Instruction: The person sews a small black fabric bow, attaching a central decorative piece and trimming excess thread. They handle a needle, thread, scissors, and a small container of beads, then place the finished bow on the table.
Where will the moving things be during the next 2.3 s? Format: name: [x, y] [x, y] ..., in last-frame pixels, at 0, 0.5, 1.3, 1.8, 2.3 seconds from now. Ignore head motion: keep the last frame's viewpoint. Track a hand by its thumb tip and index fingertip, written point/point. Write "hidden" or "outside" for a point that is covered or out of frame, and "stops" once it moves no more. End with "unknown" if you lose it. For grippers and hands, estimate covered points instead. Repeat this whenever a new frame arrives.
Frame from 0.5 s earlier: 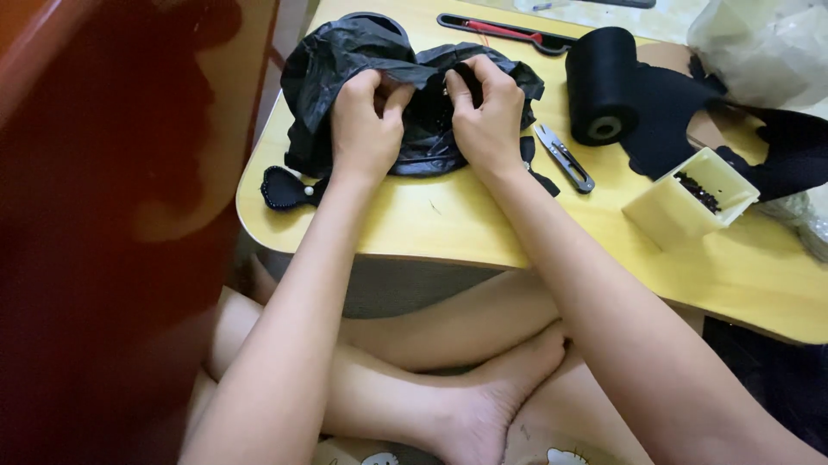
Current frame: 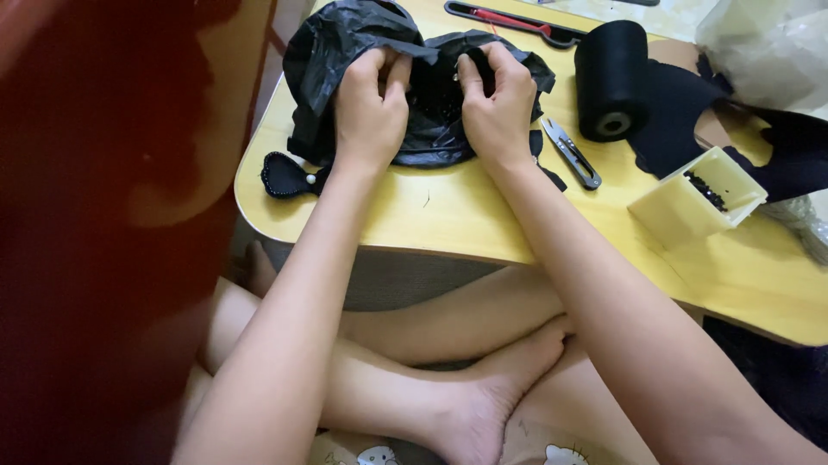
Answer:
left hand: [404, 61]/[408, 59] [398, 77]/[400, 66] [425, 67]/[418, 64] stops
right hand: [463, 61]/[462, 64] [465, 65]/[461, 65] [463, 46]/[459, 56] [451, 58]/[449, 55] [442, 65]/[445, 64]

